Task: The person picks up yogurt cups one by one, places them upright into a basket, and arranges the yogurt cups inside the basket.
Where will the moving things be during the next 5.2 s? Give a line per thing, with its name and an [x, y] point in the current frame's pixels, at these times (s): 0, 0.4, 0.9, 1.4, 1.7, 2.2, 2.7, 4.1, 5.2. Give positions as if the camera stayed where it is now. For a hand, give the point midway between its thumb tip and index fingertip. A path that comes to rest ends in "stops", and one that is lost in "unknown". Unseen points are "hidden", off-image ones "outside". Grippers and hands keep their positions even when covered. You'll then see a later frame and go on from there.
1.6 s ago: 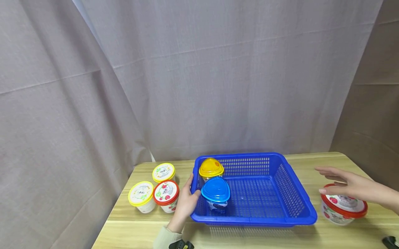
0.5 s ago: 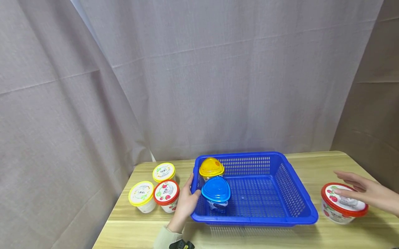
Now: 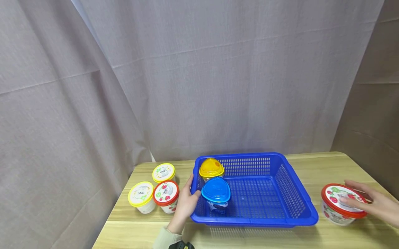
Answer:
white strawberry yogurt cup with red-rimmed lid: [343, 204] [343, 204] [343, 204] [343, 204] [343, 204] [343, 204] [343, 204] [346, 187] [329, 169]
right hand: [350, 187] [353, 185] [354, 189] [354, 195] [353, 194] [351, 194] [352, 194] [354, 177] [338, 163]

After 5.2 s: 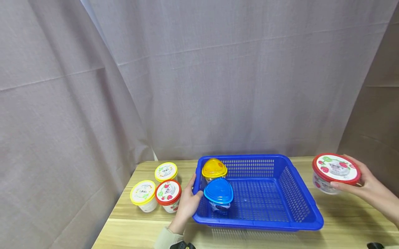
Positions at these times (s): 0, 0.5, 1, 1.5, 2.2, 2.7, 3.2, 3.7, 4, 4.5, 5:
white strawberry yogurt cup with red-rimmed lid: [335, 173] [326, 170] [316, 165] [308, 163] [301, 158] [295, 155] [287, 153] [279, 153] [274, 153] [264, 154] [255, 157]
right hand: [344, 166] [335, 163] [325, 159] [318, 157] [311, 152] [305, 150] [296, 148] [289, 147] [283, 147] [272, 149] [263, 152]

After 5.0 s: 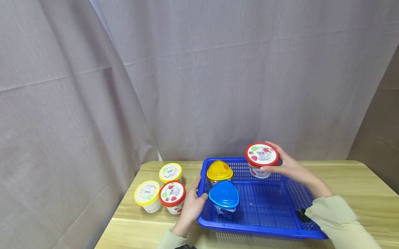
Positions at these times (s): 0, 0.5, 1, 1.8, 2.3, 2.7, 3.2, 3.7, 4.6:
white strawberry yogurt cup with red-rimmed lid: [261, 160] [255, 163] [252, 165] [249, 170] [248, 173] [248, 172] [248, 173] [247, 173] [246, 178]
right hand: [270, 154] [264, 157] [261, 160] [257, 165] [255, 166] [255, 167] [255, 166] [255, 167] [254, 171]

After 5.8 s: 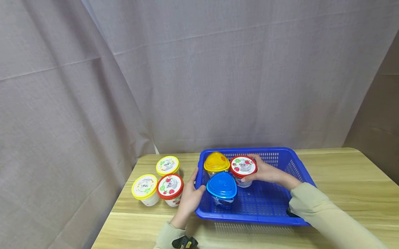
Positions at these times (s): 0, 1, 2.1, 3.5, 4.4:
right hand: [252, 166] [252, 156] [281, 145] [299, 157] [300, 163]

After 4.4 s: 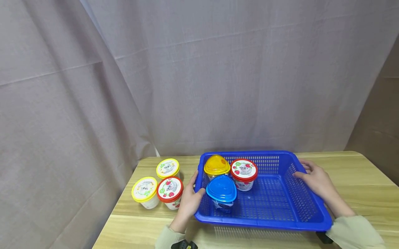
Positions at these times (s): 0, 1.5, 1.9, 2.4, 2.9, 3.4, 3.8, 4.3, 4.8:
left hand: [208, 179] [206, 175] [198, 171] [161, 171] [144, 178] [147, 185] [152, 184] [151, 187] [148, 188]

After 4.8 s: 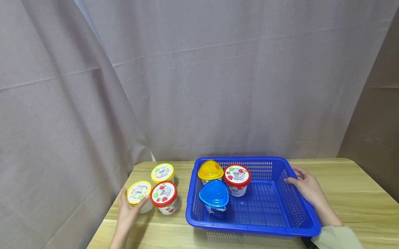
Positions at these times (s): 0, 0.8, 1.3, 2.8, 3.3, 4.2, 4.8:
white yogurt cup with round yellow-rimmed lid: [140, 196] [141, 196] [141, 195] [136, 186] [147, 181] [170, 167] [196, 163]

